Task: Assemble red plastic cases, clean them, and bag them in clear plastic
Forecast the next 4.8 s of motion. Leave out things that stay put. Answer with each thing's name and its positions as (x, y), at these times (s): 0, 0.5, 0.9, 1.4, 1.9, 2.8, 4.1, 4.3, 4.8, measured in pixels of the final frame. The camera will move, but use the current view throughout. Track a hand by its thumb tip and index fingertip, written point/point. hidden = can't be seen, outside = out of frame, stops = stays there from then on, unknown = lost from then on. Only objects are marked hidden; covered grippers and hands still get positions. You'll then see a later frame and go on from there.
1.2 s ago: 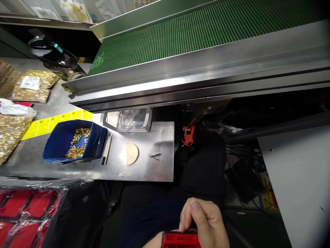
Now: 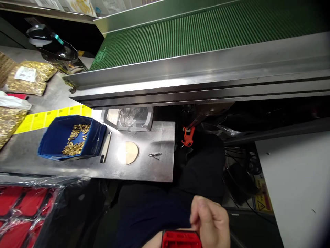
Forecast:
red and black plastic case: hidden hidden hidden (166, 239) (162, 238) (166, 242) (139, 208) (142, 204) (127, 216)
small metal clippers: (155, 156) (151, 157) (157, 164) (174, 218) (169, 228) (171, 232) (153, 156) stops
right hand: (201, 198)/(194, 229) (158, 159)/(157, 159) (158, 163)/(159, 163) (177, 229)/(177, 224) (173, 237)/(172, 236) (176, 235)/(176, 238) (157, 171)/(154, 168) (149, 223)/(141, 201) (135, 194)/(140, 192)

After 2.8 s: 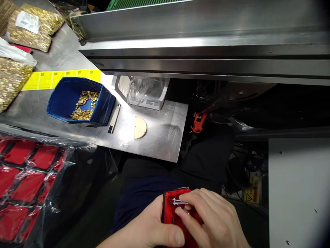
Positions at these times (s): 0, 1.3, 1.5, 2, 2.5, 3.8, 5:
red and black plastic case: (176, 210) (143, 178) (148, 175) (133, 183) (127, 201) (144, 202) (141, 205)
small metal clippers: (179, 203) (161, 134) stops
beige half-round sponge pad: (140, 127) (140, 127) (140, 127) (140, 127) (132, 131) (152, 208) (153, 207)
left hand: outside/(200, 210) (132, 160)/(145, 159) (139, 156)/(154, 158) (125, 173)/(138, 169) (114, 187)/(125, 174) (142, 174)/(152, 182) (137, 176)/(148, 182)
right hand: (183, 205)/(182, 208) (166, 148)/(163, 145) (154, 192)/(149, 171) (142, 165)/(146, 164) (134, 134)/(136, 131) (153, 207)/(159, 207) (149, 208)/(156, 209)

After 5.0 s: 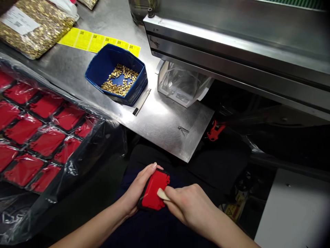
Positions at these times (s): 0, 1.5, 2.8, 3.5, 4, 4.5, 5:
red and black plastic case: (155, 190) (151, 188) (140, 168) (149, 175) (143, 168) (182, 153) (183, 145)
beige half-round sponge pad: (163, 195) (164, 187) (166, 122) stops
orange air blow gun: (215, 132) (215, 132) (214, 150) (184, 181) (194, 194) (213, 130) (214, 129)
left hand: (156, 162)/(162, 170) (154, 162)/(160, 168) (136, 152)/(140, 145) (155, 189)/(153, 152) (146, 157)/(146, 146) (185, 148)/(182, 137) (179, 144)/(178, 132)
right hand: (164, 195)/(169, 198) (162, 193)/(166, 194) (218, 149)/(208, 143) (197, 184)/(197, 182) (204, 197)/(207, 192) (213, 131)/(210, 124) (212, 131)/(210, 122)

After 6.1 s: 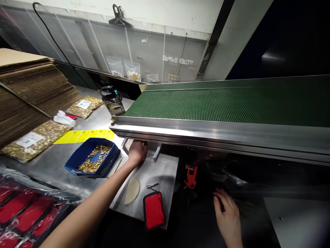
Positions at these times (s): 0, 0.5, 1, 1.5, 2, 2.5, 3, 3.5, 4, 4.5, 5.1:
small clear plastic bag: (142, 145) (143, 182) (155, 197) (162, 201) (158, 214) (165, 208) (184, 235) (188, 207) (182, 206) (180, 222) (174, 193)
left hand: (150, 140)/(148, 142) (130, 181)/(128, 183) (145, 186)/(141, 188) (152, 182)/(153, 188) (159, 190)/(157, 193) (162, 195)/(158, 179) (179, 238)/(184, 218) (171, 199)/(168, 205) (173, 197)/(173, 203) (179, 225)/(181, 217) (171, 192)/(169, 194)
right hand: (217, 198)/(214, 194) (160, 194)/(163, 179) (170, 196)/(166, 195) (178, 195)/(176, 201) (171, 245)/(161, 219) (173, 208)/(173, 215) (176, 211)/(173, 225) (180, 208)/(178, 206) (182, 215)/(177, 209) (183, 195)/(185, 205) (178, 213)/(173, 207)

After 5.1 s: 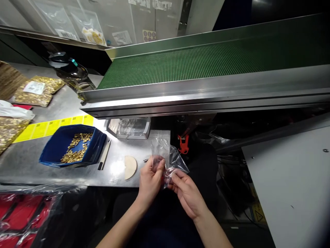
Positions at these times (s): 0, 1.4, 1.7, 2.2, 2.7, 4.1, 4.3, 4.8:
red and black plastic case: (157, 169) (157, 169) (154, 178) (154, 218) (165, 206) (160, 190) (160, 191) (160, 204)
small clear plastic bag: (168, 161) (128, 214) (131, 207) (151, 194) (150, 184) (160, 180) (159, 182) (161, 203)
left hand: (165, 161)/(164, 163) (119, 206)/(109, 216) (124, 199)/(120, 212) (146, 190)/(140, 206) (155, 202)/(158, 200) (152, 182)/(152, 184) (146, 193)/(148, 194) (144, 211)/(148, 203)
right hand: (174, 175)/(169, 172) (152, 212)/(155, 200) (155, 187)/(155, 190) (168, 236)/(162, 237) (166, 215)/(164, 211) (170, 179)/(172, 184) (171, 182)/(172, 186) (182, 196)/(176, 193)

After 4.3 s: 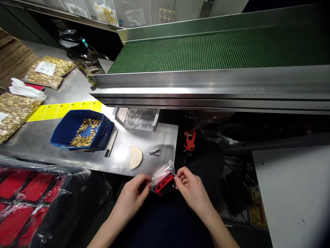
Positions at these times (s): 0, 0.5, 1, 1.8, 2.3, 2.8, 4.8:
red and black plastic case: (164, 185) (165, 198) (158, 200) (168, 216) (151, 227) (147, 222) hidden
small clear plastic bag: (163, 175) (165, 197) (156, 196) (168, 215) (151, 227) (146, 221) hidden
left hand: (150, 184)/(151, 186) (148, 202)/(152, 195) (168, 218)/(178, 223) (159, 205)/(165, 197) outside/(164, 207) (141, 200)/(151, 212) unknown
right hand: (176, 177)/(177, 181) (187, 193)/(181, 188) (178, 223)/(165, 204) (186, 206)/(182, 210) unknown

